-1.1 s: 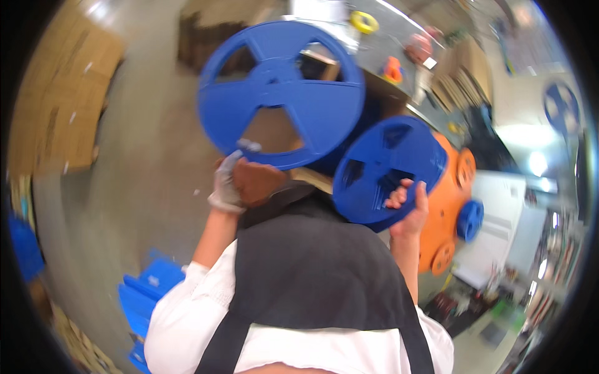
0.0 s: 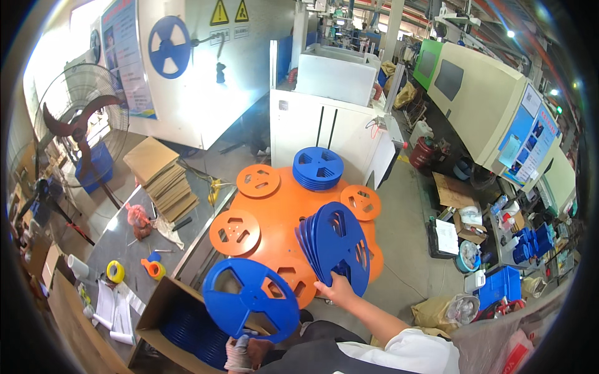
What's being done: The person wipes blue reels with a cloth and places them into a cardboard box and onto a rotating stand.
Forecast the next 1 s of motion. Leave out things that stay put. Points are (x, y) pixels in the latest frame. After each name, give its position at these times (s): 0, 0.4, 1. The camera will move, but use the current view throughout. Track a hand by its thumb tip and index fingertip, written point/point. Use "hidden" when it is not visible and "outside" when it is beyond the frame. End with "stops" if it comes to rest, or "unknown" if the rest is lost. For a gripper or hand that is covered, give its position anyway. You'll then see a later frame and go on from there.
single blue plastic reel: (251, 299) (281, 270) (297, 276)
stack of blue plastic reels: (335, 248) (326, 242) (301, 273)
brown cloth: (259, 352) (290, 316) (297, 327)
left hand: (247, 336)/(248, 333) (279, 298)/(282, 296) (285, 311)/(284, 309)
right hand: (315, 284)/(322, 277) (316, 273)/(324, 267) (291, 310)/(295, 301)

